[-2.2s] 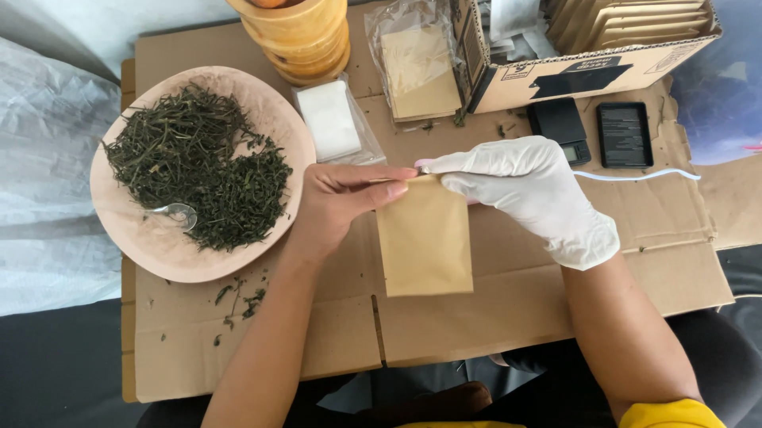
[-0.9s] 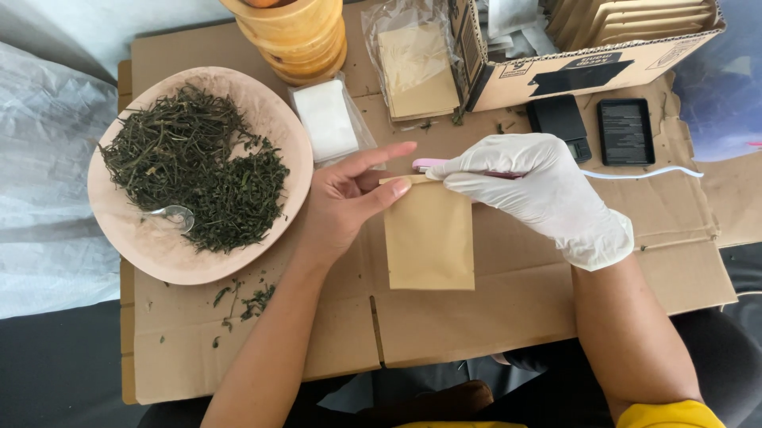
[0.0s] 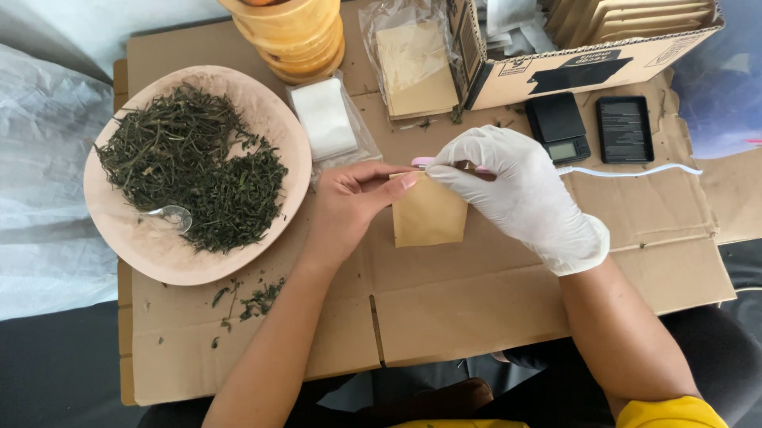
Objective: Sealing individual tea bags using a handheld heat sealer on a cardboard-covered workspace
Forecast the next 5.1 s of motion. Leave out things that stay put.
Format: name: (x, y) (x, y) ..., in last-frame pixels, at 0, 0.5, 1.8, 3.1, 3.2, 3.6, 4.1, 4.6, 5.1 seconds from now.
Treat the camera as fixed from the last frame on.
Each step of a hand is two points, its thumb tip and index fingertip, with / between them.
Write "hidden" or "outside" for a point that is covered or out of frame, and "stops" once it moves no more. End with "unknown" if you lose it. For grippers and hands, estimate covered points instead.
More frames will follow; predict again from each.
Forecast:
brown kraft paper pouch: (429, 210) (424, 213) (415, 207) (422, 217) (422, 218) (416, 218) (407, 220) (342, 195) (388, 213)
left hand: (414, 179)/(418, 171) (404, 172)/(411, 167) (405, 173)/(405, 170) (423, 183)/(416, 176) (420, 182)/(414, 179) (400, 174)/(402, 176) (390, 165)/(348, 203) (311, 137)/(305, 142) (417, 183)/(441, 193)
right hand: (428, 170)/(445, 176) (441, 170)/(450, 181) (507, 103)/(517, 40) (423, 178)/(427, 163) (419, 178)/(424, 165) (424, 179)/(428, 168) (437, 179)/(436, 178) (488, 125)/(487, 123) (432, 185)/(433, 172)

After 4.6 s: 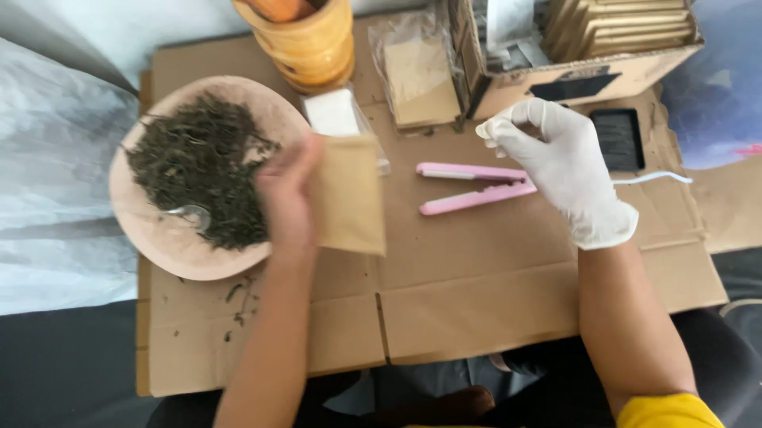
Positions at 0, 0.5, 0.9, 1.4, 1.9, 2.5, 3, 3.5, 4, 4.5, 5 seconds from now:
brown kraft paper pouch: (350, 194) (393, 211) (415, 223) (376, 181) (430, 213) (438, 221) (441, 234) (443, 230) (390, 200) (408, 247) (415, 252)
pink handheld heat sealer: (483, 185) (483, 185) (483, 185) (482, 182) (488, 173) (488, 186) (489, 191) (491, 186) (530, 170) (494, 189) (487, 198)
left hand: (323, 139)/(317, 144) (421, 183)/(444, 193) (415, 173)/(417, 170) (343, 135)/(349, 136) (412, 164)/(407, 167) (417, 176)/(419, 179) (416, 176)/(418, 199) (419, 175)/(416, 196) (351, 155)/(361, 177) (408, 185)/(397, 206) (418, 189)/(409, 216)
right hand: (487, 131)/(486, 129) (435, 185)/(436, 173) (432, 191)/(431, 178) (426, 209)/(429, 157) (454, 125)/(430, 146) (431, 150)/(453, 186) (440, 158)/(463, 195) (454, 156)/(465, 188) (495, 133)/(494, 161) (444, 163)/(447, 186) (425, 173)/(458, 210)

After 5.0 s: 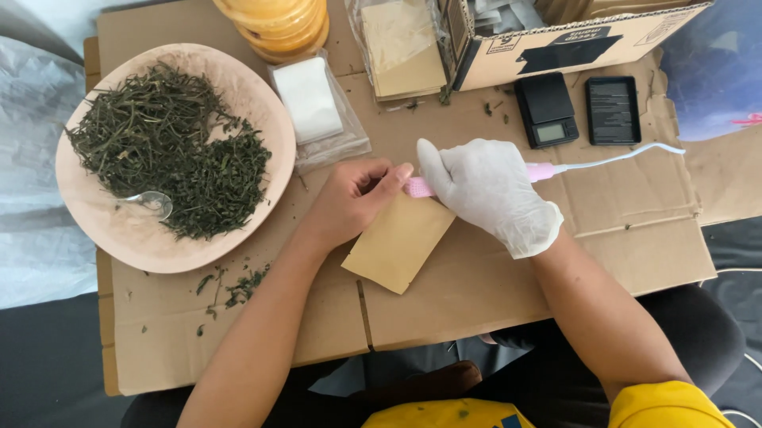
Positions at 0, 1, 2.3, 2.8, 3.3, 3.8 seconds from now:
brown kraft paper pouch: (400, 239) (392, 243) (392, 237) (382, 233) (383, 134) (377, 142)
pink handheld heat sealer: (476, 180) (486, 171) (494, 186) (491, 186) (497, 163) (493, 170)
left hand: (402, 171)/(392, 201) (404, 169)/(391, 194) (402, 163)/(392, 187) (399, 160)/(393, 183) (423, 171)/(443, 177) (421, 169)/(427, 186)
right hand: (409, 154)/(445, 193) (425, 148)/(442, 187) (436, 177)/(472, 212) (430, 177)/(460, 215) (468, 119)/(451, 141) (462, 132)/(465, 174)

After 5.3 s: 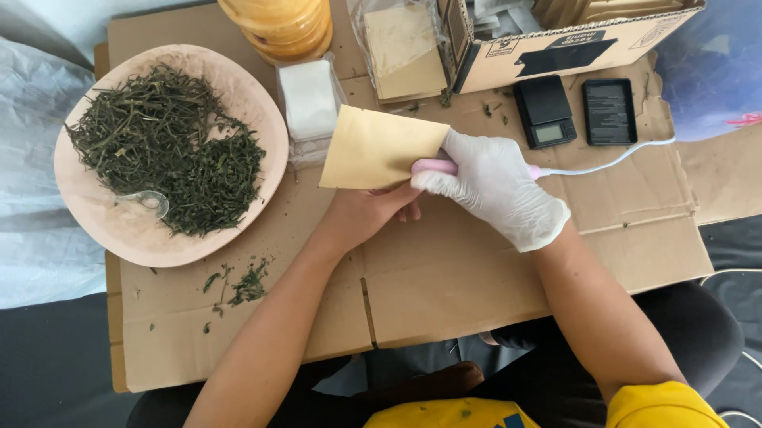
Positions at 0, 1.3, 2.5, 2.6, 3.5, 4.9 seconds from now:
pink handheld heat sealer: (474, 171) (502, 148) (495, 158) (483, 169) (527, 128) (488, 167)
left hand: (423, 182)/(425, 191) (433, 202)/(440, 204) (429, 184)/(441, 182) (430, 184)/(440, 178) (435, 193)/(441, 196) (433, 188)/(441, 189)
right hand: (416, 185)/(443, 155) (449, 158)/(454, 130) (433, 178)/(443, 130) (422, 197)/(430, 149) (486, 113)/(484, 97) (427, 202)/(438, 151)

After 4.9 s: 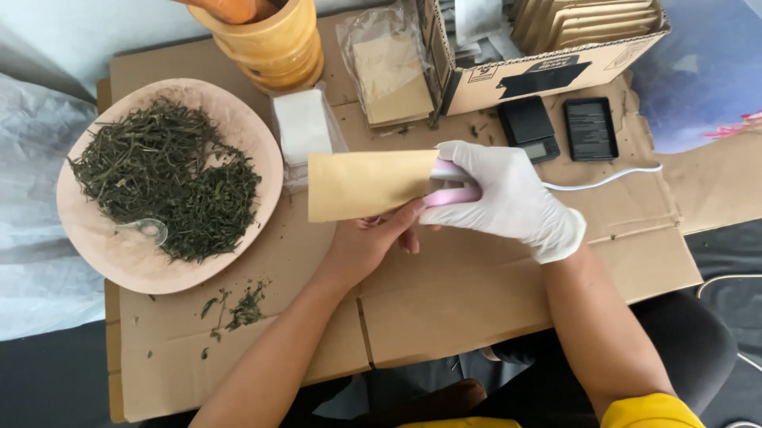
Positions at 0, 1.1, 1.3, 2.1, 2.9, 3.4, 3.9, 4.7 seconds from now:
brown kraft paper pouch: (369, 185) (374, 269) (370, 267) (378, 271) (400, 237) (386, 232) (379, 194) (389, 200)
pink handheld heat sealer: (473, 187) (460, 195) (461, 196) (467, 194) (471, 194) (468, 197) (468, 201) (498, 168)
left hand: (421, 209)/(429, 209) (415, 243)/(429, 215) (414, 246)/(425, 217) (417, 240)/(429, 206) (404, 219)/(437, 188) (422, 230)/(431, 218) (422, 223)/(439, 224) (433, 244)/(447, 244)
right hand: (416, 222)/(424, 173) (402, 225)/(419, 181) (402, 233)/(417, 185) (420, 243)/(418, 183) (429, 238)/(428, 174) (420, 254)/(418, 186) (409, 228)/(428, 205) (447, 175)/(457, 157)

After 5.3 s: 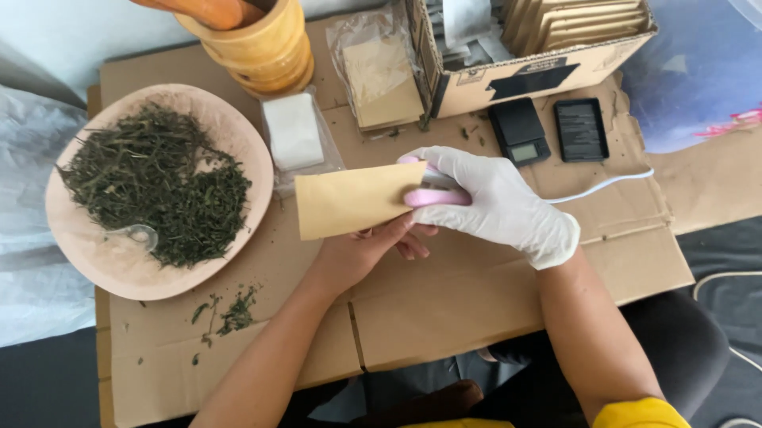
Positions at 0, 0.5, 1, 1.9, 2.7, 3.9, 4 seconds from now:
brown kraft paper pouch: (360, 200) (384, 159) (401, 197) (390, 203) (336, 175) (569, 18) (570, 17)
pink handheld heat sealer: (458, 193) (467, 184) (450, 206) (444, 213) (443, 196) (458, 195) (458, 195)
left hand: (408, 219)/(431, 214) (393, 241)/(399, 246) (400, 194)/(398, 194) (387, 196)/(384, 199) (316, 165)/(318, 161) (538, 9)/outside (531, 9)/(518, 12)
right hand: (410, 218)/(409, 156) (418, 197)/(428, 160) (402, 227)/(401, 191) (396, 234)/(397, 204) (395, 229)/(391, 171) (617, 10)/(624, 21) (608, 18)/(614, 26)

